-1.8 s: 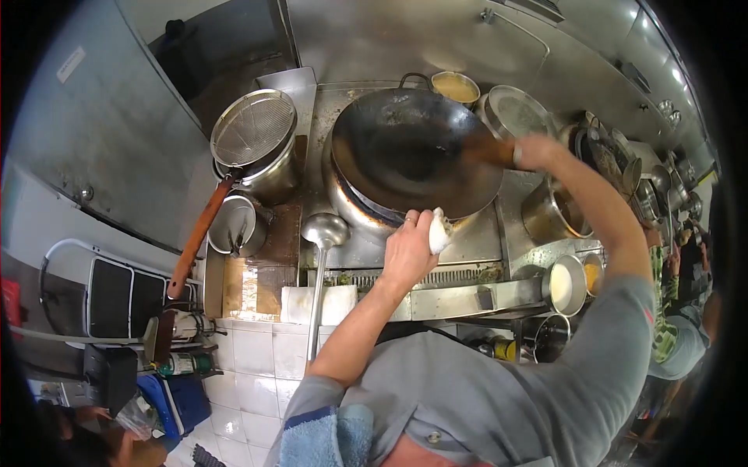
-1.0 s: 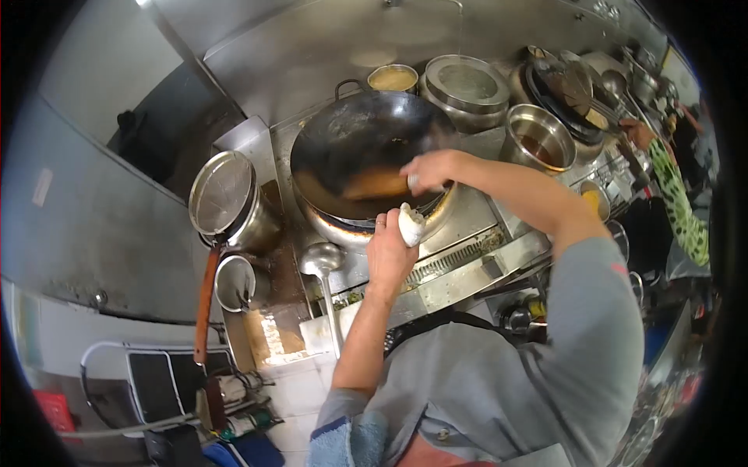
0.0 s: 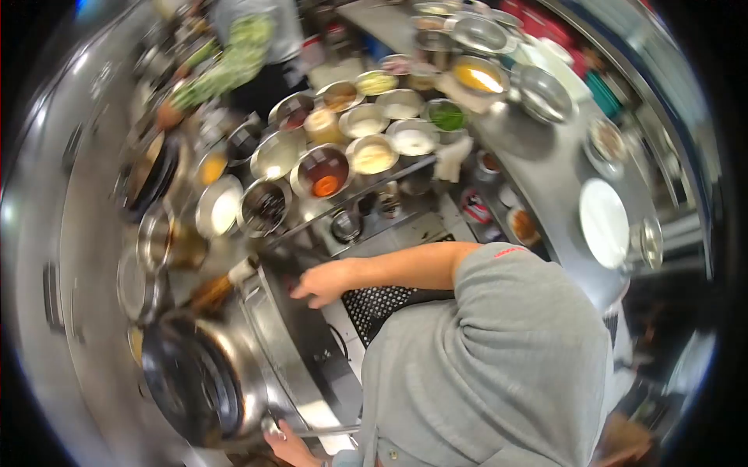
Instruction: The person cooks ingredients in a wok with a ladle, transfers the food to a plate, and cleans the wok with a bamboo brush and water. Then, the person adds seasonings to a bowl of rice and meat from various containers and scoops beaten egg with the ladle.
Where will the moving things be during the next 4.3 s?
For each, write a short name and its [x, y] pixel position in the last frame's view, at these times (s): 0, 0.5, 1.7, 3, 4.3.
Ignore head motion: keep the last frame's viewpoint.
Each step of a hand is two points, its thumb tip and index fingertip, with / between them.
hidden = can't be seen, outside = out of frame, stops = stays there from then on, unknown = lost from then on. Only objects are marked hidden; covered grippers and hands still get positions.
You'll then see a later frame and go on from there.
large white oval plate: [604, 223] [604, 223] [608, 219] [597, 146] [597, 146]
metal bowl of rice and meat: [607, 142] [607, 142] [607, 140] [585, 170] [467, 194]
small round white plate: [603, 156] [617, 154] [614, 153] [569, 179] [569, 179]
left hand: [286, 422]/[274, 426] [422, 276]/[401, 261] [589, 162]/[589, 160] [581, 167]/[574, 150] [438, 225]/[434, 214]
right hand: [319, 303]/[299, 293] [622, 174]/[618, 170] [599, 255]/[596, 252] [612, 175]/[595, 173] [502, 187]/[493, 177]

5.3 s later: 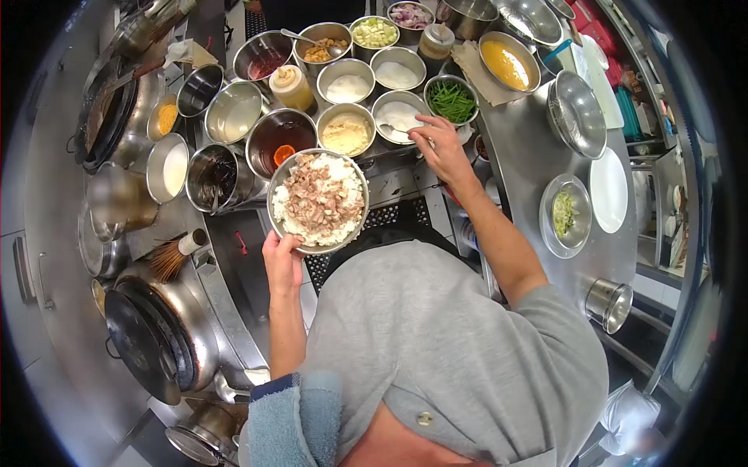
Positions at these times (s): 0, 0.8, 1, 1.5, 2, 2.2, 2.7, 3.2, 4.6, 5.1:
metal bowl of rice and meat: [318, 201] [362, 171] [347, 187] [288, 236] [299, 215] [311, 204] [325, 201] [321, 198] [332, 177] [364, 140]
small metal seasoning spoon: [400, 130] [457, 95] [396, 109] [359, 135] [359, 134] [370, 126] [418, 71] [409, 76] [414, 75] [426, 67]
left hand: [296, 236]/[294, 225] [337, 210]/[333, 194] [327, 227]/[323, 210] [286, 271]/[281, 257] [290, 245]/[288, 235] [301, 234]/[299, 227] [310, 238]/[308, 226] [304, 245]/[298, 225] [308, 219]/[307, 200] [335, 170]/[340, 158]
right hand: [416, 136]/[413, 133] [473, 90]/[458, 87] [425, 97]/[418, 100] [370, 133]/[367, 133] [410, 114]/[398, 116] [423, 106]/[409, 110] [433, 65]/[430, 69] [423, 68]/[417, 73] [450, 66]/[438, 68] [449, 62]/[448, 59]

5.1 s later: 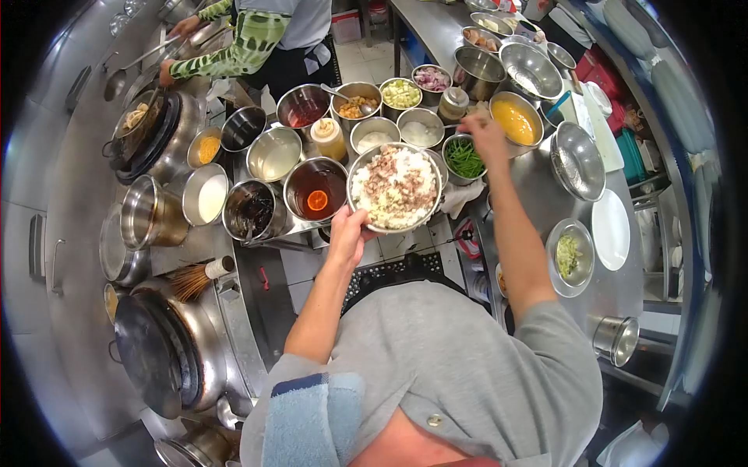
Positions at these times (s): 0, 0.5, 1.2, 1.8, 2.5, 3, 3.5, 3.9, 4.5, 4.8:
bamboo wok brush: [202, 277] [202, 277] [202, 277] [202, 277] [193, 281] [190, 297] [83, 328] [165, 359] [126, 341] [138, 345]
metal bowl of rice and meat: [394, 187] [354, 276] [554, 236] [559, 256] hidden hidden hidden hidden hidden hidden
metal bowl of chopped green vegetables: [570, 255] [570, 255] [572, 274] [572, 308] hidden hidden hidden hidden hidden hidden
small round white plate: [569, 263] [569, 263] [576, 291] [572, 320] hidden hidden hidden hidden hidden hidden
small metal seasoning spoon: [444, 127] [424, 137] hidden hidden hidden hidden hidden hidden hidden hidden
left hand: [366, 213]/[370, 202] [327, 301]/[327, 285] [523, 240]/[522, 230] [441, 306]/[438, 304] [216, 398]/[206, 396] [167, 370]/[169, 374] [163, 341]/[162, 342] stops
right hand: [463, 122]/[462, 120] [458, 293]/[458, 286] [574, 310]/[575, 304] [512, 314]/[507, 306] [220, 277]/[200, 266] [197, 303]/[185, 285] [96, 331]/[84, 320] [147, 341]/[141, 348] [122, 327]/[116, 334] [134, 331]/[128, 333]

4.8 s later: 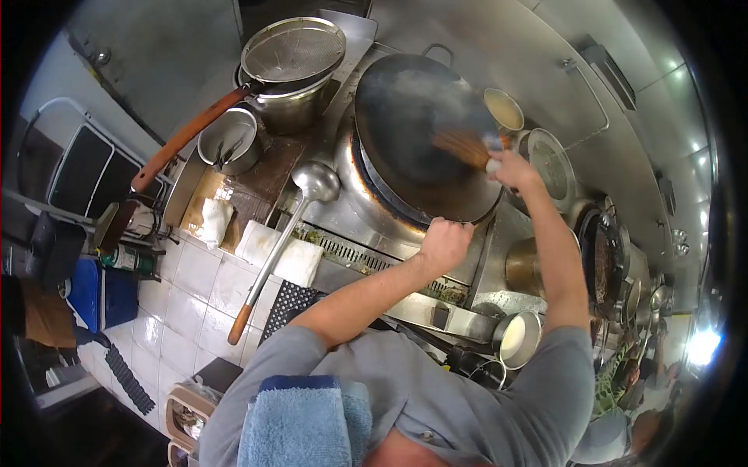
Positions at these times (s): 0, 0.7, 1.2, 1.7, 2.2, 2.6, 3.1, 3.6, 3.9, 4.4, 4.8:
black wok: [429, 140] [429, 139] [428, 139] [430, 136] [432, 138] [441, 149] stops
bamboo wok brush: [470, 151] [530, 121] [480, 164] [451, 152] [449, 168] [580, 209] [472, 290] stops
long steel ladle with wooden handle: [278, 250] [278, 250] [278, 250] [278, 250] [278, 250] [278, 250] [278, 250] [272, 251] [396, 165] [568, 325] [565, 324]
left hand: [462, 240]/[461, 239] [467, 235]/[461, 237] [469, 240]/[460, 238] [470, 239]/[461, 236] [470, 240]/[460, 239] [449, 235]/[433, 232] [330, 274]/[319, 261] [268, 323]/[261, 323] [313, 330]/[321, 302] [322, 290]/[326, 292] [363, 294]/[357, 292]
right hand: [494, 181]/[492, 156] [510, 156]/[522, 142] [489, 161]/[504, 144] [471, 173]/[475, 154] [480, 189]/[480, 169] [563, 248]/[577, 234] [472, 323]/[482, 314] [395, 329]/[399, 313] [351, 354]/[374, 296] [551, 371]/[556, 350] [562, 354]/[560, 349]

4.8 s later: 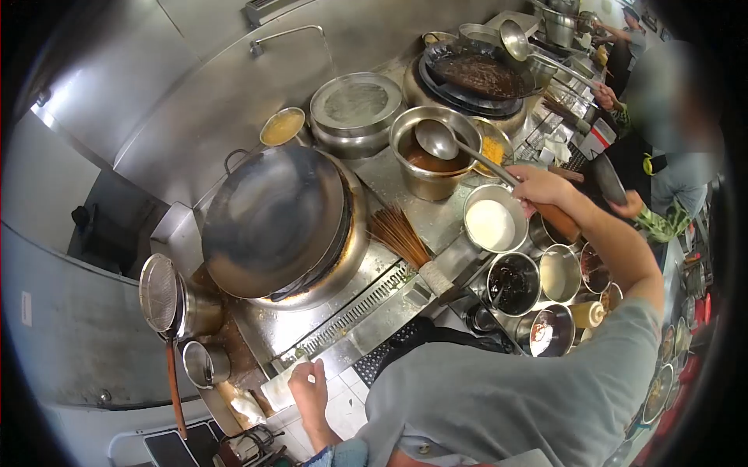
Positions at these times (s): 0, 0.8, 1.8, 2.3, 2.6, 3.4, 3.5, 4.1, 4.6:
long steel ladle with wooden handle: [491, 167] [430, 195] [308, 261] [296, 347] [291, 359] outside hidden hidden outside
left hand: [320, 366]/[317, 368] [299, 349]/[297, 335] [332, 385]/[327, 379] [307, 439]/[312, 439] [308, 454]/[306, 450] [388, 432]/[389, 432] [413, 436]/[415, 433] [570, 466]/[570, 463] [544, 463]/[543, 461]
right hand: [514, 193]/[509, 191] [508, 204]/[493, 196] [368, 267]/[356, 229] [355, 326]/[348, 286] [347, 323]/[336, 304] outside outside outside outside

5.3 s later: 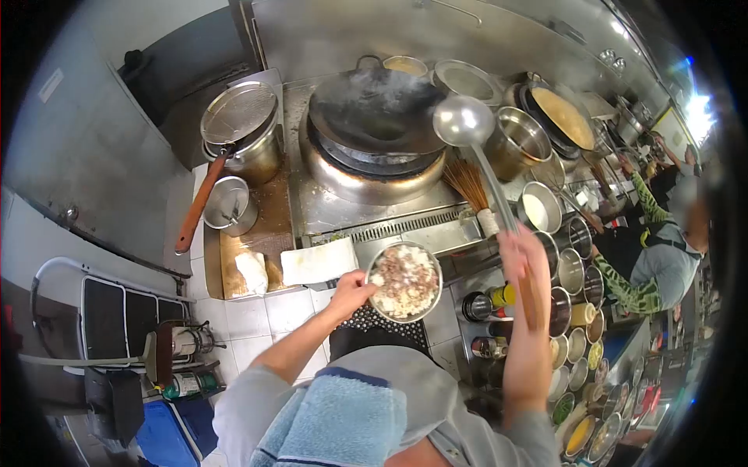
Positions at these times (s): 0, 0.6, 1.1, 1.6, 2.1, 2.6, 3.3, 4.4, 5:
metal bowl of rice and meat: [403, 281] [357, 295] [382, 288] [388, 292] [400, 302] [472, 350] [544, 408] [566, 415] [558, 410]
long steel ladle with wooden handle: [498, 196] [434, 148] [540, 145] [558, 177] [477, 197] [530, 396] outside [580, 463] outside
left hand: [375, 289]/[376, 289] [335, 324]/[338, 317] [355, 317]/[358, 308] [357, 318]/[361, 304] [364, 315]/[366, 312] [435, 347]/[440, 342] [527, 394]/[530, 392] [554, 399]/[557, 399] [545, 393]/[548, 393]
right hand: [510, 235]/[503, 222] [437, 151]/[442, 154] [554, 150]/[541, 150] [555, 199]/[555, 185] [467, 235]/[469, 207] [521, 450]/[511, 423] outside outside outside

